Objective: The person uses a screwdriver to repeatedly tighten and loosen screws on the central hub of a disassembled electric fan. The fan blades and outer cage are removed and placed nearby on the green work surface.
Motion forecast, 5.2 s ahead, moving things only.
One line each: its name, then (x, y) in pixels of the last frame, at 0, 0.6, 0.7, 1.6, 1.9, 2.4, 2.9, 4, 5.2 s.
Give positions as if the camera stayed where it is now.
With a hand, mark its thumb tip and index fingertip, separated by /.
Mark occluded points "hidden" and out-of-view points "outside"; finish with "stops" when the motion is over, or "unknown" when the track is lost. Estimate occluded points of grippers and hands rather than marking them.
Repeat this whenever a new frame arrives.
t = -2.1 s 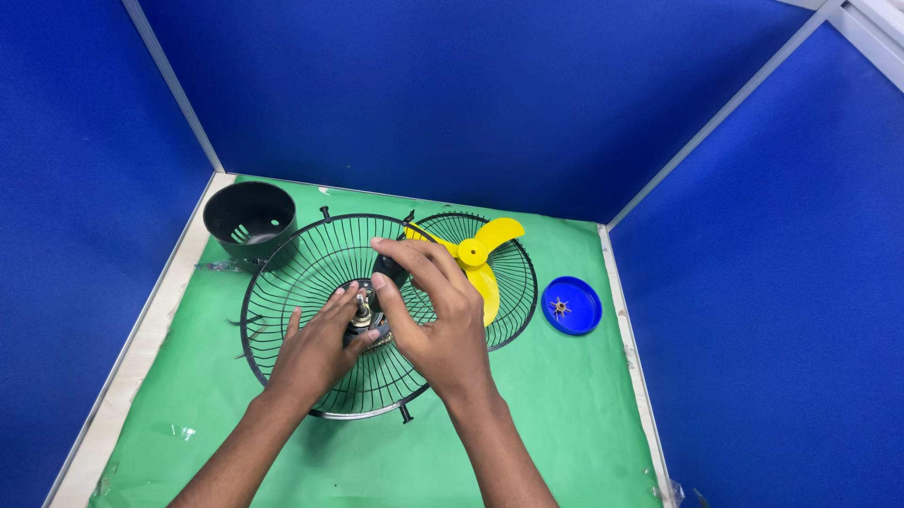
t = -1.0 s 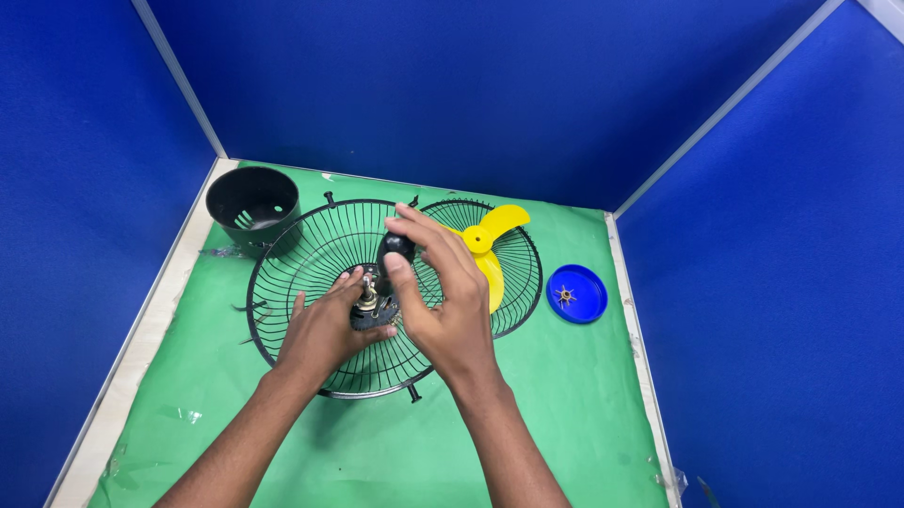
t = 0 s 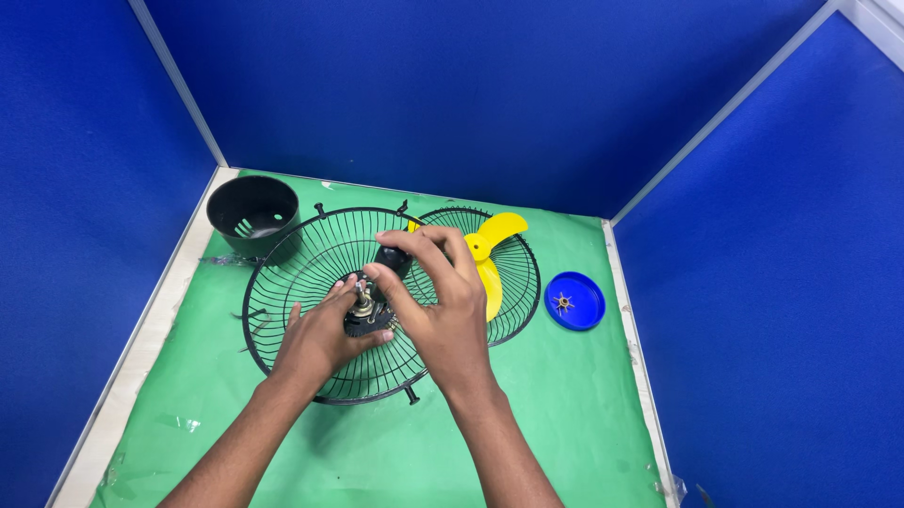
left hand: (394, 344)/(358, 293) (395, 347)/(363, 290) (394, 347)/(362, 290) (395, 348)/(362, 288) (354, 306)/(354, 255) (318, 254)/(317, 238) (325, 276)/(326, 248) (379, 367)/(362, 300) (379, 366)/(360, 301)
right hand: (373, 271)/(384, 236) (393, 266)/(392, 228) (380, 265)/(389, 233) (382, 267)/(391, 231) (384, 268)/(388, 230) (383, 272)/(386, 238) (387, 274)/(387, 231) (373, 273)/(377, 237) (366, 268)/(370, 235)

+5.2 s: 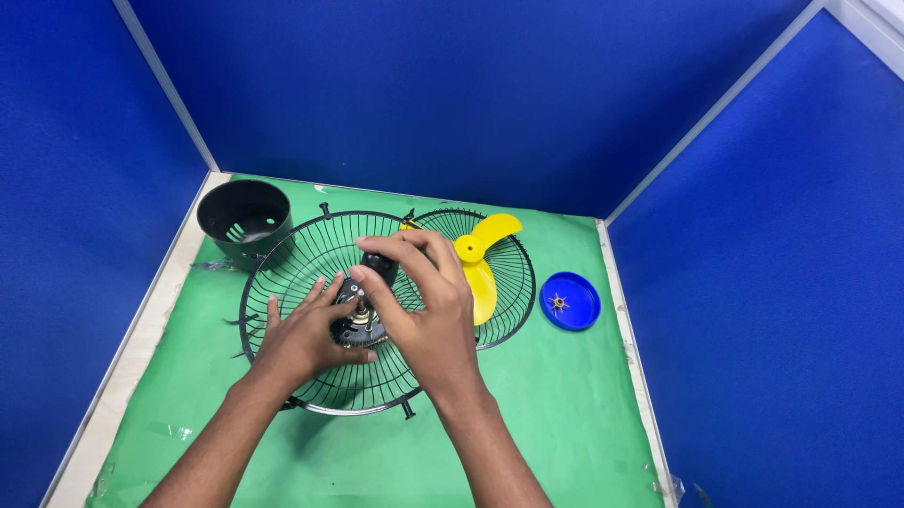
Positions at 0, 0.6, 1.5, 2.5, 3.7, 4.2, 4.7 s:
black-handled screwdriver: (377, 271) (377, 265) (379, 265) (382, 266) (390, 263) (398, 264) (403, 269)
left hand: (375, 370)/(355, 304) (376, 369)/(357, 301) (377, 364)/(355, 304) (378, 362)/(354, 304) (366, 337)/(340, 303) stops
right hand: (359, 271)/(363, 238) (381, 269)/(373, 233) (372, 271)/(370, 236) (370, 271)/(371, 235) (381, 270)/(384, 232) (388, 270)/(394, 236) (399, 260)/(412, 231)

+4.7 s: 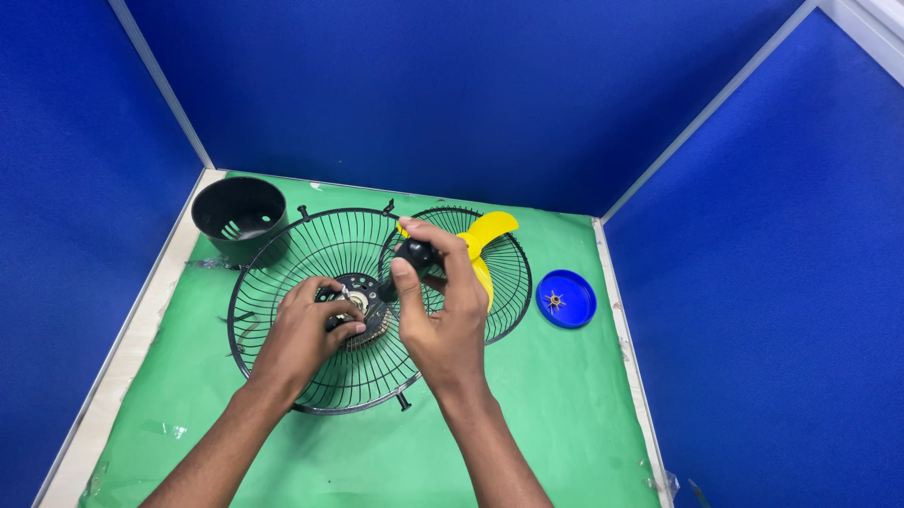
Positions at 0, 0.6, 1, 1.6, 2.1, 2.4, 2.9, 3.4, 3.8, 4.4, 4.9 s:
black-handled screwdriver: (401, 268) (446, 306) (407, 293) (407, 290) (404, 294) (519, 280) (582, 355) (579, 373) (568, 392) (541, 327) (468, 300)
round blue parts dish: (565, 298) (565, 298) (565, 298) (565, 298) (565, 298) (565, 298) (565, 300) (557, 318) (539, 350) (535, 369) (535, 369)
small silver screw with washer: hidden hidden (379, 297) (379, 313) (378, 315) hidden hidden hidden (546, 358) (542, 360) (536, 363)
left hand: (362, 333)/(356, 317) (365, 329)/(361, 314) (371, 318)/(362, 309) (378, 318)/(366, 310) (377, 317)/(366, 312) (386, 349)/(381, 325) (387, 360)/(384, 324) (384, 359)/(383, 327) (383, 358)/(382, 326) (381, 360)/(375, 323) (361, 338)/(340, 310)
right hand: (397, 259)/(410, 229) (489, 233)/(473, 219) (387, 339)/(391, 313) (378, 333)/(393, 312) (382, 321)/(387, 304) (485, 246)/(497, 246) (566, 316)/(575, 316) (554, 338)/(564, 332) (548, 359)/(556, 355) (516, 296)/(534, 281) (461, 232)/(461, 255)

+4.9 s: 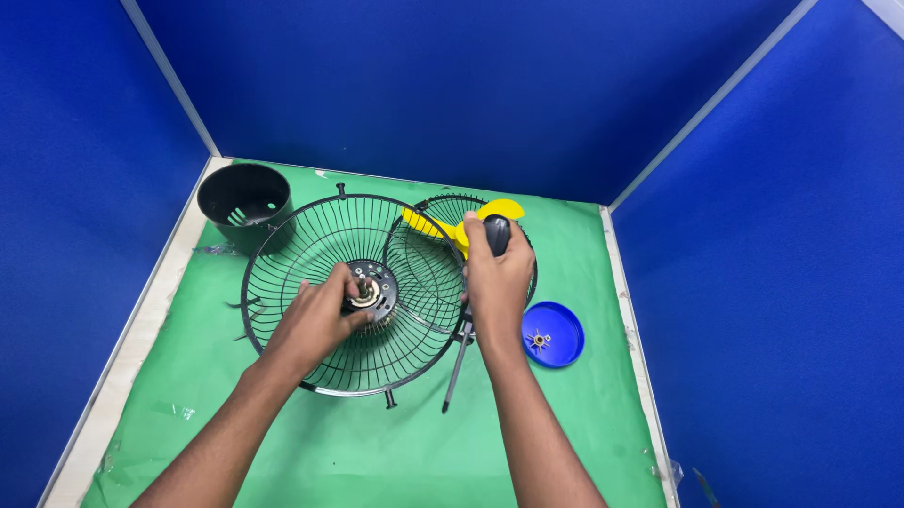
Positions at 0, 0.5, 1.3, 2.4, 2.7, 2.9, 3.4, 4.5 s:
black-handled screwdriver: (477, 282) (448, 259) (432, 252) (407, 237) (412, 236) (411, 237) (400, 234) (400, 229)
left hand: (370, 322)/(350, 294) (361, 286)/(365, 277) (370, 294)/(371, 275) (378, 311)/(360, 264) stops
right hand: (471, 215)/(470, 239) (479, 205)/(487, 221) (440, 211)/(459, 219) (385, 207)/(419, 191) (396, 205)/(420, 186) (400, 209)/(418, 186) (386, 205)/(399, 162) (391, 192)/(398, 176)

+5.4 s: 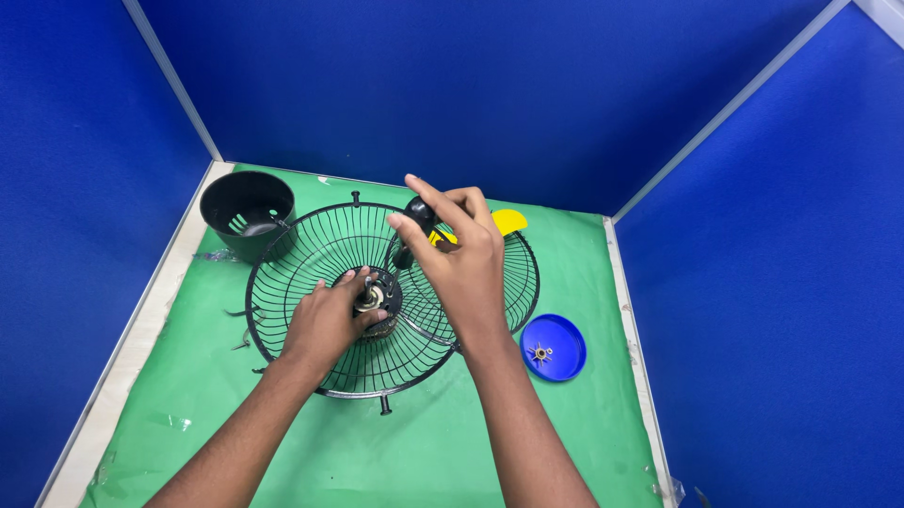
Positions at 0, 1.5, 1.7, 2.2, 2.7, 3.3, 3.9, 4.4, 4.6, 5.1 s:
left hand: (383, 318)/(366, 274) (384, 317)/(366, 269) (383, 318)/(367, 270) (383, 316)/(366, 268) (381, 316)/(364, 268) (387, 315)/(378, 282) (389, 305)/(382, 288) stops
right hand: (397, 220)/(412, 178) (419, 211)/(422, 182) (418, 207)/(418, 167) (415, 203)/(414, 173) (417, 206)/(422, 177) (405, 215)/(415, 189) (416, 206)/(416, 168) (406, 206)/(417, 159) (394, 214)/(410, 184) (403, 212)/(413, 184)

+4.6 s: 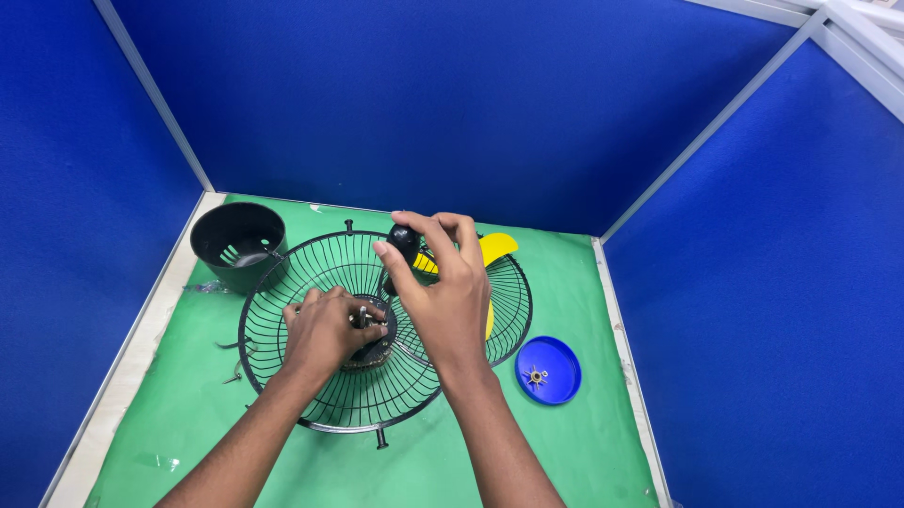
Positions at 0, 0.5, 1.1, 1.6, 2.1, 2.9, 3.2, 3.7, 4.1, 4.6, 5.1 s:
right hand: (385, 247)/(400, 218) (394, 246)/(403, 217) (406, 238)/(414, 203) (390, 244)/(404, 218) (385, 246)/(398, 214) (389, 245)/(406, 215) (401, 240)/(407, 205) (390, 246)/(407, 217) (391, 246)/(407, 222) (401, 244)/(411, 208) (401, 237)/(409, 197)

